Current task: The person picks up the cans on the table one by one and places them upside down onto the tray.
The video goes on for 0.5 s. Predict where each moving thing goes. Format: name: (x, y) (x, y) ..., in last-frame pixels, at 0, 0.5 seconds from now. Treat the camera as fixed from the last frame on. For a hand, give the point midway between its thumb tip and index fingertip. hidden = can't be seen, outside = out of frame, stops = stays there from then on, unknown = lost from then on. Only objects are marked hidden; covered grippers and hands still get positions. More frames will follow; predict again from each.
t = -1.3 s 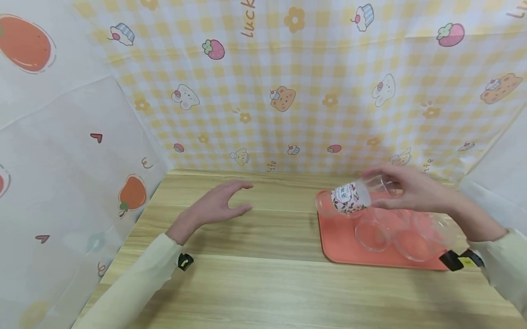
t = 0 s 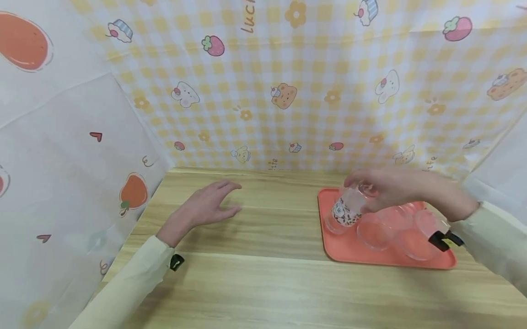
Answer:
right hand: (353, 201) (341, 204)

